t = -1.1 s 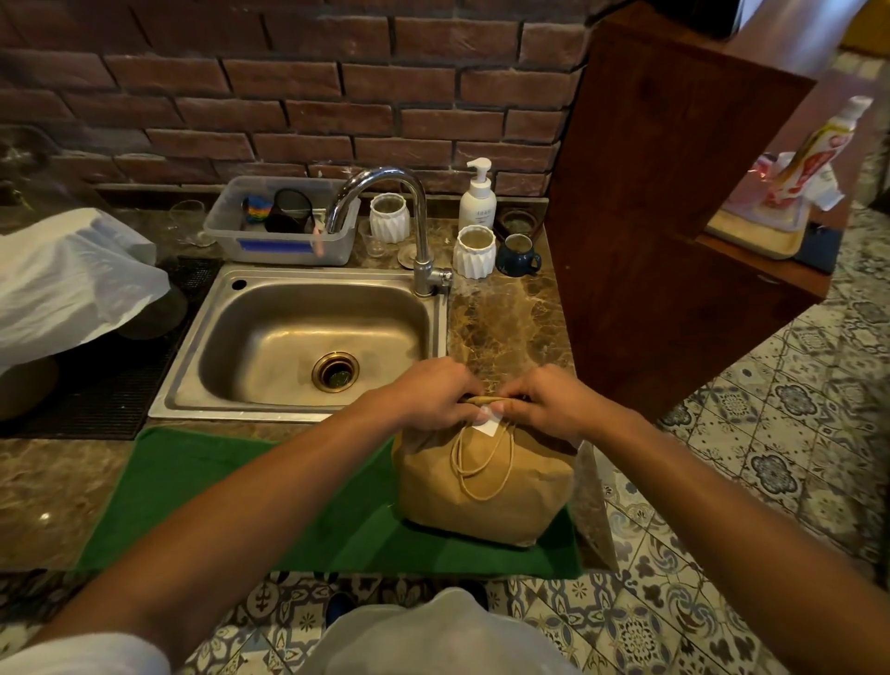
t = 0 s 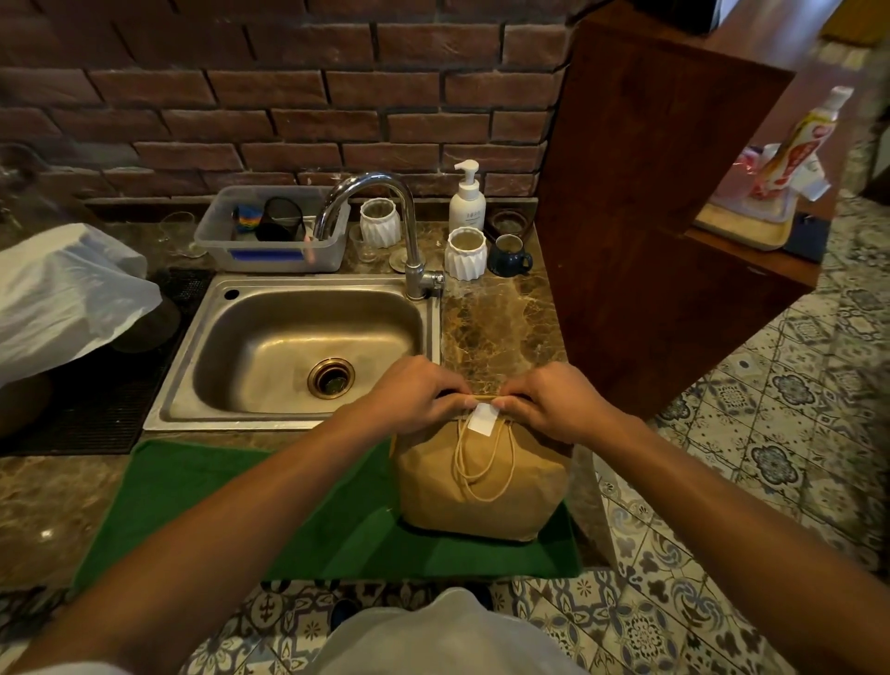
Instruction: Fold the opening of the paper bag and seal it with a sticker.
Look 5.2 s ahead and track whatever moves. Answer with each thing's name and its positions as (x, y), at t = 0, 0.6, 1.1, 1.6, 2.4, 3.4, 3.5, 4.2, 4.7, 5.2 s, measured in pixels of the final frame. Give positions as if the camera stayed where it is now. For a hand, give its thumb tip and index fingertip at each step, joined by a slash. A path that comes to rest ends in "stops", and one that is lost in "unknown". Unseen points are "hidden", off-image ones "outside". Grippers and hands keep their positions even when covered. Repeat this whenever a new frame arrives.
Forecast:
left hand: (477, 400)/(473, 400) (460, 400)/(444, 402) (437, 407)/(411, 407) (477, 431)/(465, 410) (474, 416)/(463, 417) (478, 431)/(463, 415) (480, 431)/(463, 415) (478, 432)/(454, 417) (459, 418)/(438, 413) (416, 399)/(416, 409)
right hand: (492, 399)/(496, 403) (523, 401)/(535, 409) (555, 409)/(559, 412) (551, 412)/(555, 415) (474, 427)/(486, 420) (476, 418)/(489, 418) (476, 414)/(492, 420) (480, 411)/(492, 406) (507, 407)/(509, 403) (551, 405)/(551, 409)

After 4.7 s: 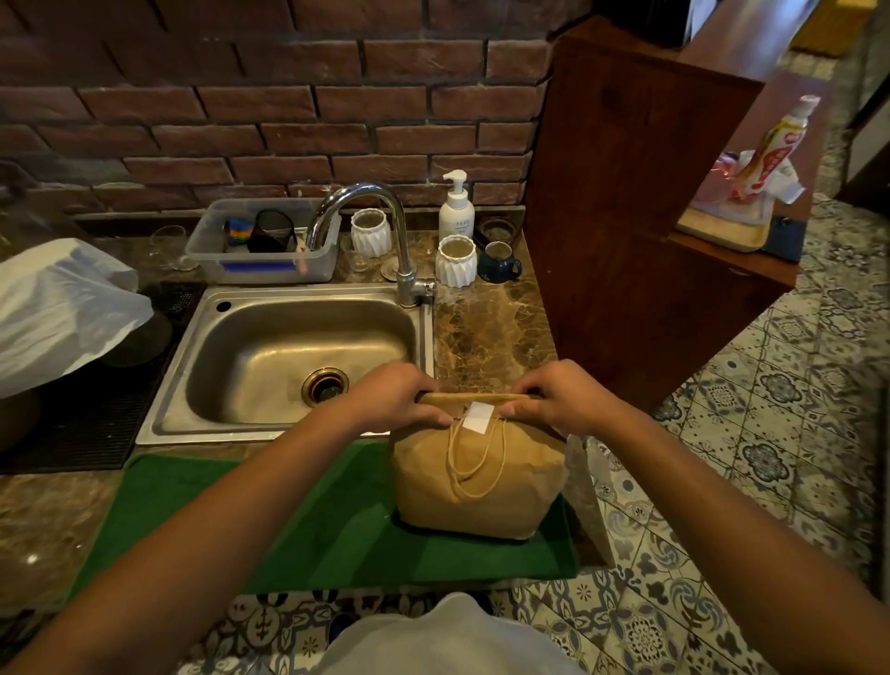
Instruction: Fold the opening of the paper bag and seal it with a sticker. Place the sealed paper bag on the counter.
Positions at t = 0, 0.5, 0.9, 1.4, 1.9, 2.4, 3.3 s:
brown paper bag: (478, 466) (479, 460) (487, 451) (596, 609) outside hidden hidden
left hand: (454, 421)/(433, 417) (410, 403)/(411, 413) (420, 387)/(432, 392) (571, 460)/(571, 476) outside unknown
right hand: (501, 409)/(503, 405) (544, 405)/(543, 409) (572, 404)/(565, 402) outside/(779, 670) unknown

